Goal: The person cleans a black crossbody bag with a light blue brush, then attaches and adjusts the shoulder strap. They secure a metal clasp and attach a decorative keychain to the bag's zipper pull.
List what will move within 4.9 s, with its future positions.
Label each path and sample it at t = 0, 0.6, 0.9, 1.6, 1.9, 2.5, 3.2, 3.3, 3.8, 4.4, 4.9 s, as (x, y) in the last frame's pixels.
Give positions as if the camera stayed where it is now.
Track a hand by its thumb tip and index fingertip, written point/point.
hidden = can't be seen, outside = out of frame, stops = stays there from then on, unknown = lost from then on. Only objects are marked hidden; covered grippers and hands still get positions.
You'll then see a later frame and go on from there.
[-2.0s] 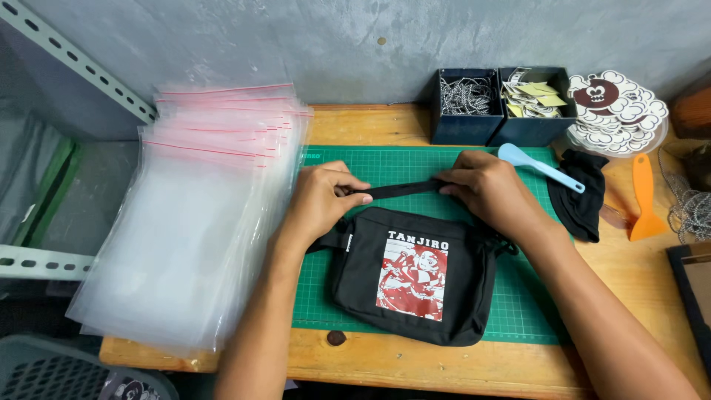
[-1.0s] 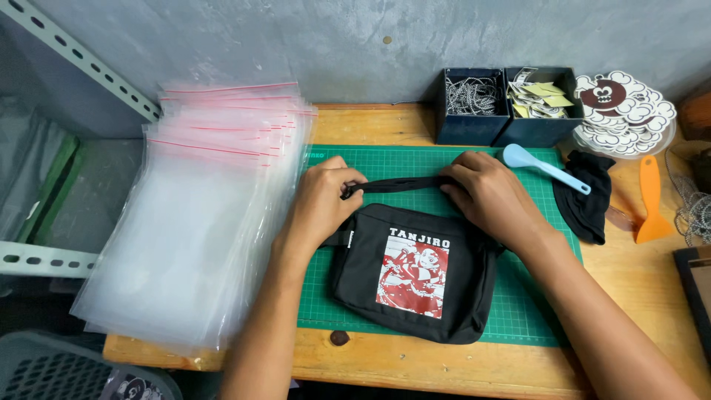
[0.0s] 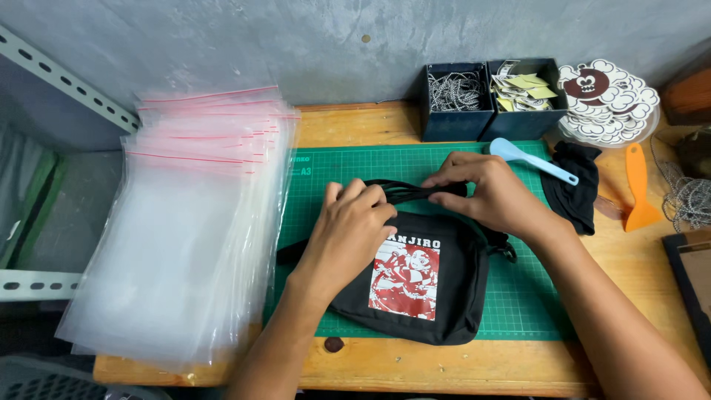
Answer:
black crossbody bag with red print: (405, 276) (400, 272) (406, 275) (409, 271) (403, 277) (400, 282) (383, 243) stops
left hand: (388, 230)/(389, 219) (392, 209)/(387, 207) (398, 214)/(392, 215) (402, 210)/(406, 210) (391, 206)/(394, 205) (395, 218)/(392, 213) (381, 197)/(365, 186) (383, 196)/(370, 186) (457, 245)/(456, 200) (442, 247)/(451, 200) (440, 247)/(454, 202)
right hand: (432, 199)/(428, 189) (436, 220)/(429, 218) (431, 251)/(426, 250) (437, 201)/(432, 199) (434, 247)/(431, 241) (431, 193)/(417, 234) (457, 197)/(441, 193) (452, 193)/(439, 195) (453, 176)/(442, 173) (453, 194)/(442, 174) (445, 188)/(442, 187)

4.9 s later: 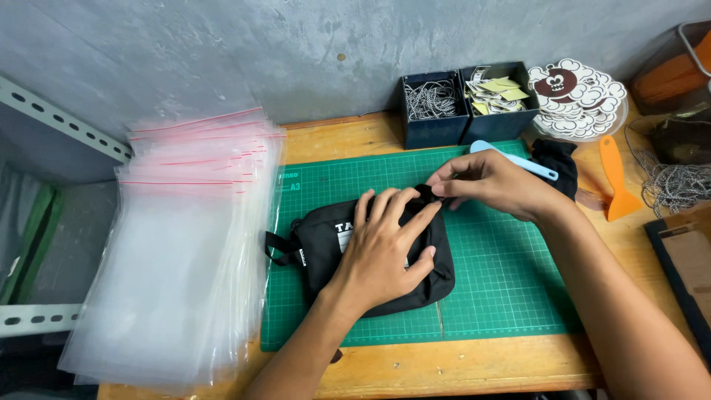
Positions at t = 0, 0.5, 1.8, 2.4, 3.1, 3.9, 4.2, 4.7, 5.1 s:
black crossbody bag with red print: (375, 253) (375, 255) (374, 267) stops
left hand: (428, 251)/(437, 207) (415, 222)/(416, 187) (428, 247)/(425, 218) (420, 236)/(418, 224) (415, 224)/(416, 213) (417, 225)/(418, 214) (427, 240)/(420, 207) (428, 235)/(416, 204) (415, 207)/(412, 201)
right hand: (429, 193)/(427, 192) (428, 196)/(416, 182) (439, 217)/(433, 205) (438, 210)/(432, 200) (445, 226)/(439, 219) (439, 231)/(443, 224) (441, 222)/(445, 215) (427, 207)/(426, 196) (422, 201)/(422, 193)

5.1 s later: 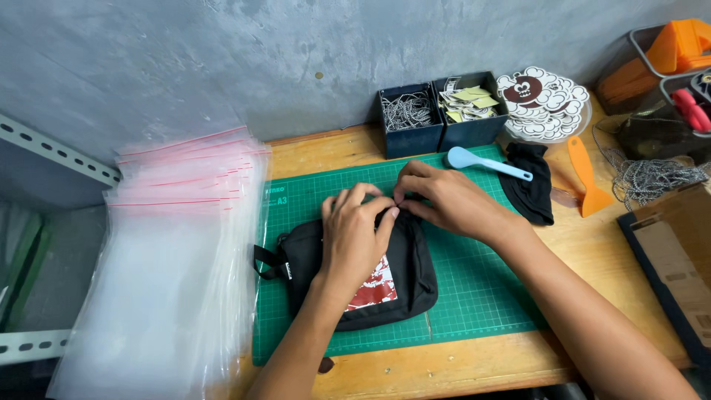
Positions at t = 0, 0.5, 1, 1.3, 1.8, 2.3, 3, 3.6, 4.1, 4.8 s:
black crossbody bag with red print: (360, 270) (360, 270) (357, 271) (358, 272) (360, 272) (359, 269) (348, 266) (337, 267) (351, 280) (361, 280)
small metal ball chain: hidden hidden hidden hidden hidden hidden hidden (322, 134) (408, 190) hidden
left hand: (395, 212)/(393, 208) (395, 217)/(391, 211) (394, 211)/(389, 213) (391, 210)/(387, 213) (390, 210)/(385, 211) (380, 210)/(376, 210) (364, 207)/(361, 209) (356, 206)/(353, 209) (390, 221)/(388, 223) (397, 221)/(394, 219)
right hand: (402, 207)/(401, 199) (396, 206)/(397, 207) (404, 104)/(394, 90) (405, 93)/(405, 87) (349, 107)/(344, 101) (352, 129)/(350, 133) (368, 141)/(366, 142) (314, 143)/(316, 135) (406, 199)/(402, 184) (412, 219)/(412, 219)

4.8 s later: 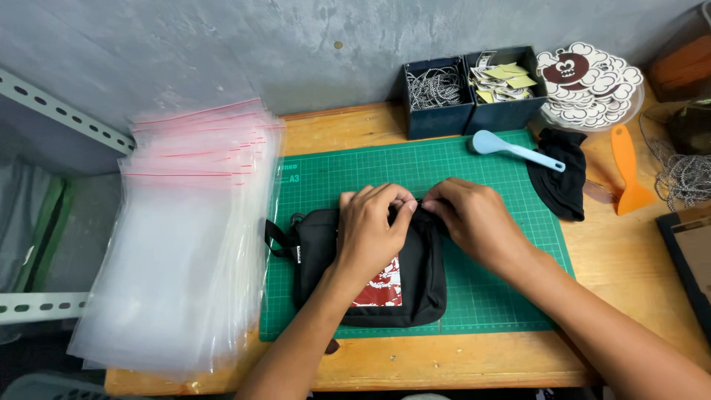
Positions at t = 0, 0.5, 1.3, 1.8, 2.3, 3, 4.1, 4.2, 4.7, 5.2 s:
left hand: (414, 207)/(411, 206) (412, 207)/(411, 207) (412, 208)/(419, 205) (412, 211)/(417, 202) (411, 213)/(414, 206) (418, 210)/(423, 203) (426, 194)/(425, 188) (432, 204)/(427, 178) (439, 208)/(436, 210) (430, 197)/(428, 202)
right hand: (430, 206)/(430, 206) (430, 204)/(436, 203) (430, 206)/(431, 208) (431, 212)/(429, 206) (430, 215)/(424, 208) (430, 212)/(432, 209) (434, 198)/(427, 196) (437, 196)/(427, 193) (439, 195)/(433, 199) (433, 212)/(438, 204)

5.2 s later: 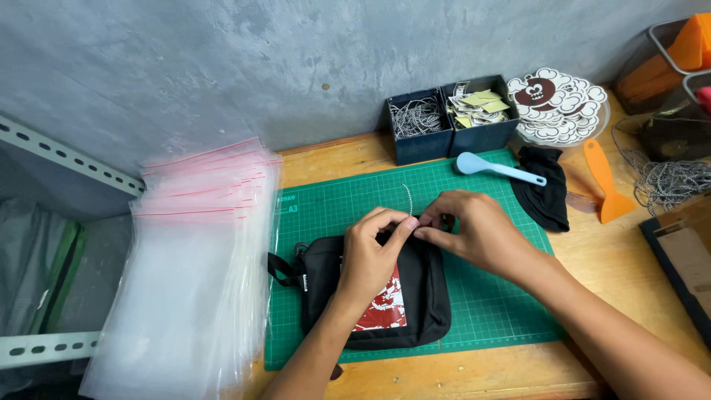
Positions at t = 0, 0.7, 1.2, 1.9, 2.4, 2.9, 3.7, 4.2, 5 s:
black crossbody bag with red print: (375, 290) (375, 289) (375, 289) (378, 288) (388, 286) (395, 275) (388, 280) (385, 283) (383, 284)
skull and crossbones tag: (534, 91) (534, 91) (534, 91) (534, 91) (534, 91) (539, 95) (543, 93) (558, 88) (548, 110)
small metal ball chain: (409, 203) (411, 211) (417, 217) (412, 217) (442, 225) (443, 217) (439, 220) stops
left hand: (415, 218)/(414, 223) (415, 219)/(415, 215) (422, 225)/(422, 221) (422, 225)/(426, 223) (439, 227)/(439, 230) (440, 221)/(441, 223) (437, 226)/(436, 228) stops
right hand: (421, 232)/(424, 224) (427, 217)/(429, 217) (419, 205)/(420, 205) (414, 218)/(414, 215) (557, 101)/(570, 86) (547, 108)/(577, 78) (557, 104)/(582, 76) (590, 85)/(609, 77) (598, 90)/(595, 78)

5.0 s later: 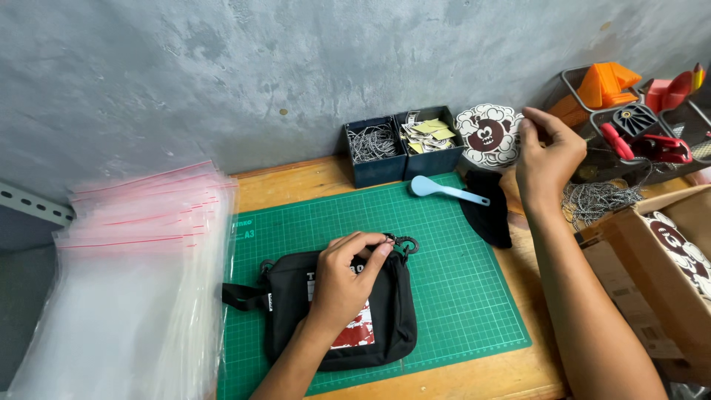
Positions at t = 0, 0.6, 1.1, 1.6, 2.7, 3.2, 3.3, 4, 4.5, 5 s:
skull and crossbones tag: (487, 136) (466, 148) (409, 218) (404, 253) (404, 249) (400, 245) (400, 244) (380, 264) stops
small metal ball chain: (390, 240) (381, 234) (373, 230) (377, 231) (381, 237) (377, 234) (375, 233) (371, 231) (374, 237) (374, 237)
left hand: (388, 246)/(388, 247) (377, 240)/(380, 238) (371, 235)/(373, 233) (373, 237)/(376, 231) (376, 243)/(380, 237) (373, 240)/(374, 234) (370, 239)/(374, 234) (366, 236)/(367, 228) (377, 242)/(378, 236) (377, 243)/(375, 241)
right hand: (526, 120)/(523, 109) (483, 139)/(497, 101) (409, 203)/(393, 184) (394, 239)/(388, 222) (387, 229)/(382, 222) (388, 223)/(385, 224) (386, 233)/(380, 224) (382, 242)/(379, 236) (380, 234)/(372, 234) (379, 232)/(380, 232)

